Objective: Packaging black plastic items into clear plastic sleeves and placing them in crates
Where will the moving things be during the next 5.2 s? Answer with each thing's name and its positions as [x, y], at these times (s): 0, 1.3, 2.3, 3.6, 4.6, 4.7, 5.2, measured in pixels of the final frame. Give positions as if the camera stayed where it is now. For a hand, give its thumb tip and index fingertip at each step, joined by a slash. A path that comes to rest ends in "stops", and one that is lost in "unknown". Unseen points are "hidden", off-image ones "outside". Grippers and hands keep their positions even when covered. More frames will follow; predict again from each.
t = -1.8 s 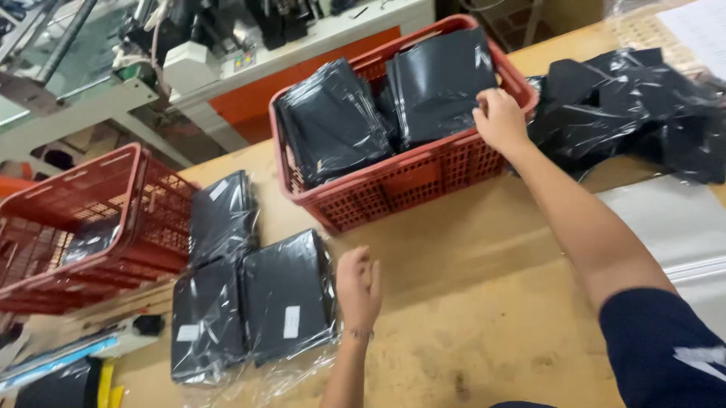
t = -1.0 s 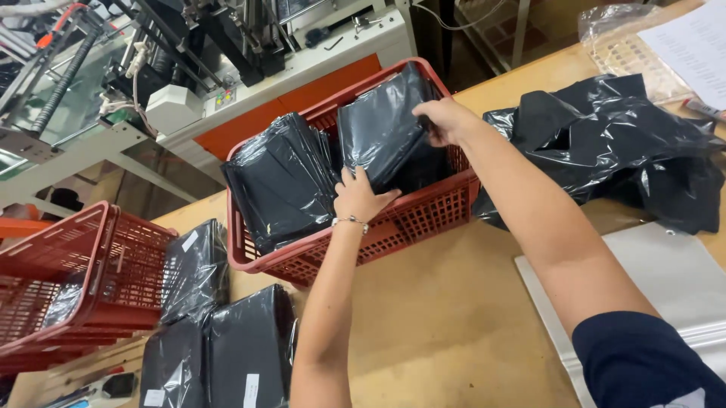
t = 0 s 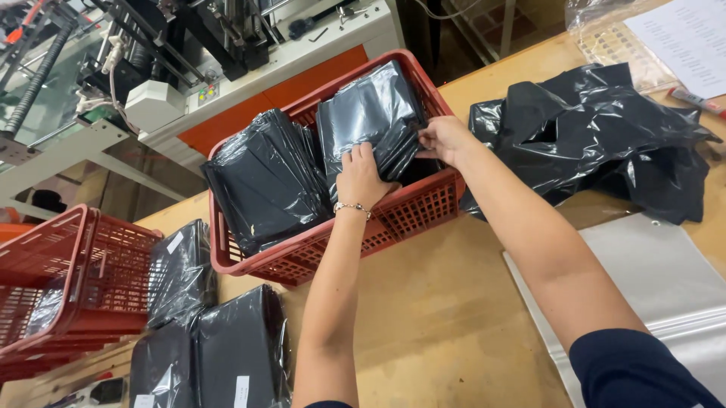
stack of folded black plastic bags: [370, 125] [397, 380] [404, 360] [423, 362] [428, 360] [428, 359] [428, 345]
left hand: [400, 188]/[371, 153] outside outside outside/[383, 402] [378, 391]/[389, 393] [381, 390]/[384, 388] [384, 381]/[379, 374]
right hand: [425, 130]/[424, 120] [425, 318]/[431, 334] [456, 366]/[466, 371] [434, 371]/[449, 373] [445, 376]/[464, 371] [445, 372]/[454, 362] [461, 377]/[481, 365]

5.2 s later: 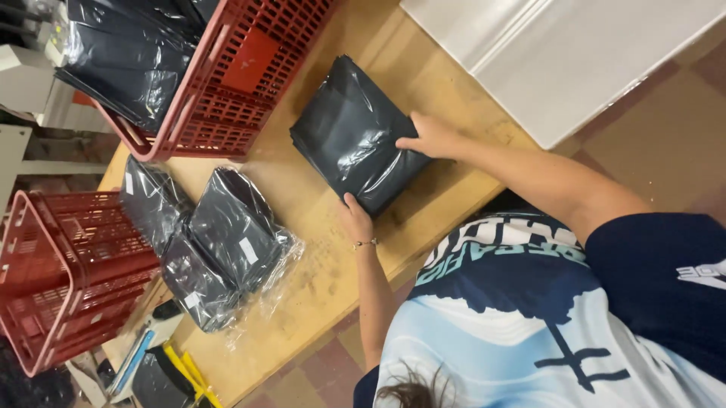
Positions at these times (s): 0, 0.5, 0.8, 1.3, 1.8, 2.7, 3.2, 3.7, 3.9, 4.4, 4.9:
stack of folded black plastic bags: [358, 136] [362, 142] [360, 155] [381, 191] [380, 181] stops
clear plastic sleeve: [539, 48] [539, 48] [539, 48] [539, 48] [539, 48] [539, 48] outside outside outside outside [467, 56]
left hand: [346, 191]/[345, 192] [312, 174]/[321, 183] [321, 147]/[320, 169] [337, 193]/[329, 206] [543, 131]/[544, 109] [521, 138]/[519, 145] unknown
right hand: [394, 144]/[413, 128] [371, 126]/[389, 90] [358, 135]/[376, 104] [439, 83]/[445, 80] outside outside [621, 47]/[599, 50] outside outside [513, 98]/[506, 85] [462, 144]/[463, 130]

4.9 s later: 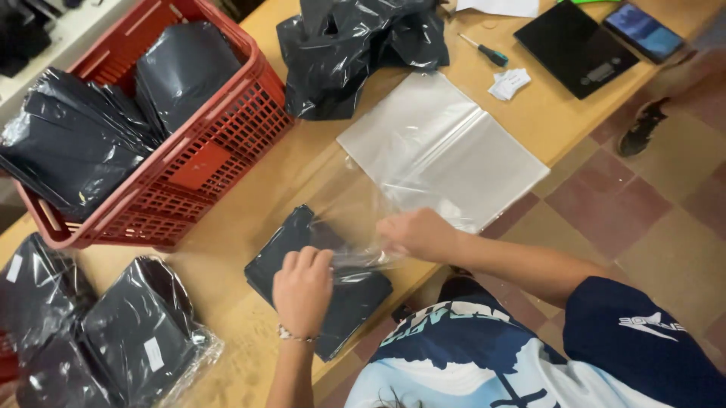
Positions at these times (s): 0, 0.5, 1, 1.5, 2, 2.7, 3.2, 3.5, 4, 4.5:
clear plastic sleeve: [380, 204] [279, 254] [205, 225] [191, 206] [263, 209] [268, 206] [274, 209] [273, 213] [259, 212] [271, 207]
left hand: [325, 265]/[326, 263] [180, 289]/[184, 288] [152, 321]/[147, 316] [57, 273]/[80, 281] [252, 279]/[251, 280] [242, 270]/[235, 275] [259, 284]/[257, 284] [269, 285]/[270, 287] [263, 287]/[267, 287] [264, 273]/[267, 276]
right hand: [386, 245]/[387, 234] [363, 185]/[370, 187] [257, 173]/[275, 165] [203, 123]/[225, 133] [325, 213]/[318, 213] [303, 201]/[298, 199] [315, 208]/[306, 208] [308, 212]/[302, 208] [303, 214]/[303, 213] [326, 202]/[330, 203]

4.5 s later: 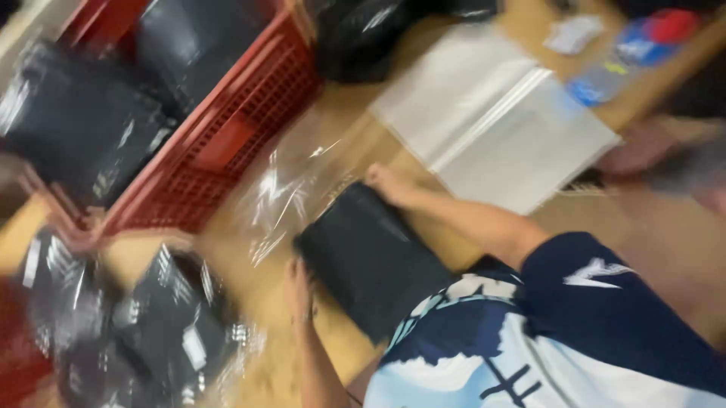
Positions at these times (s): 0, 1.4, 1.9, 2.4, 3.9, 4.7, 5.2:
stack of folded black plastic bags: [372, 261] [368, 251] [382, 234] [374, 255] [338, 200] stops
clear plastic sleeve: [301, 187] [315, 195] [358, 197] [359, 237] [361, 210] [416, 107] [416, 107]
right hand: [362, 180]/[364, 180] [377, 185]/[374, 184] [416, 221]/[410, 221] [423, 220]/[428, 227] [475, 220]/[472, 213] [565, 177]/[562, 178] [566, 145]/[561, 145]

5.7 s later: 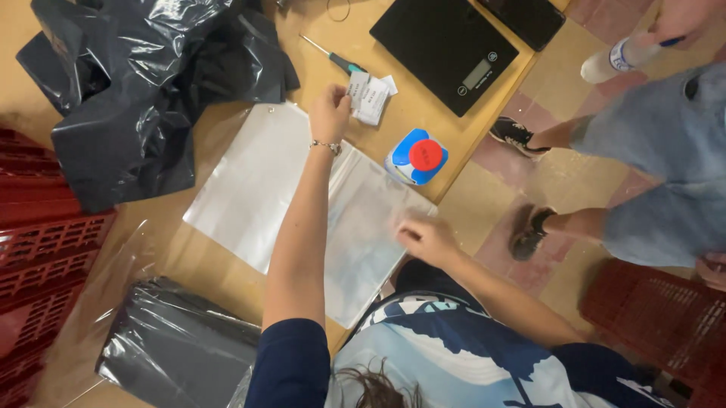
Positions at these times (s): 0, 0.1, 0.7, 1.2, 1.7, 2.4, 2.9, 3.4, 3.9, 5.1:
small white paper label: [358, 88] [354, 91] [309, 226] [347, 261] [348, 252] [346, 248] [351, 255] [353, 261] [356, 263] [358, 270]
blue and white carton with red cap: [416, 158] [416, 158] [428, 107] [400, 134] [404, 139] [404, 139] [407, 138] [406, 136] [407, 136] [465, 4]
left hand: [347, 98]/[348, 93] [344, 101]/[345, 96] [305, 231]/[306, 227] [341, 265]/[347, 261] [341, 257]/[345, 256] [339, 254]/[343, 252] [344, 261]/[348, 261] [347, 266]/[350, 266] [350, 268]/[352, 269] [351, 273]/[353, 275]
right hand: [398, 235]/[399, 232] [414, 219]/[431, 211] [423, 132]/[464, 77] [395, 159]/[421, 112] [497, 91]/[496, 67] [510, 91]/[498, 76] [405, 176]/[432, 109] [398, 166]/[426, 111] [395, 164]/[425, 113] [442, 28]/outside

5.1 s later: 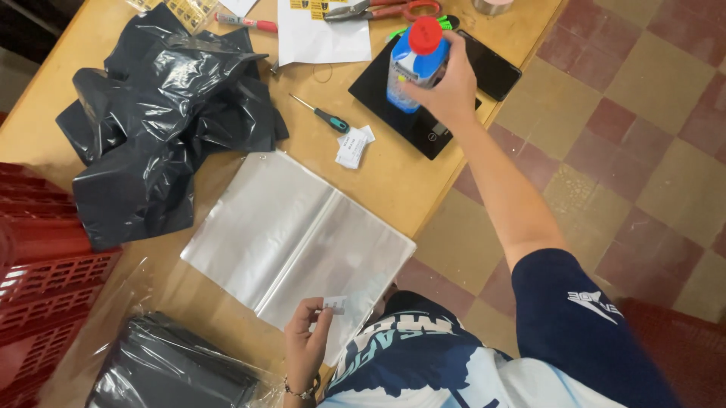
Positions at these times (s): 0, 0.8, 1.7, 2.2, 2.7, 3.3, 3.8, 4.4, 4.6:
clear plastic sleeve: [168, 363] [168, 363] [168, 363] [168, 363] [168, 363] [168, 363] [168, 363] [199, 365] [208, 344]
small white paper label: [335, 305] [330, 306] [332, 306] [328, 307] [325, 314] [320, 317] [285, 404] outside [295, 392]
blue and white carton with red cap: [416, 66] [415, 67] [415, 67] [413, 63] [391, 170] [381, 186] hidden hidden hidden
left hand: [328, 308]/[330, 310] [324, 312]/[327, 310] [325, 311]/[328, 312] [322, 312]/[324, 312] [319, 319]/[322, 318] [326, 322]/[326, 319] outside outside outside
right hand: [402, 85]/[438, 37] [555, 68]/[593, 23] [500, 75]/[521, 41] [403, 74]/[441, 2] [377, 186]/[402, 130] [354, 278]/[351, 238] [282, 383]/[289, 380] [264, 407]/[259, 403] [292, 391]/[280, 385]

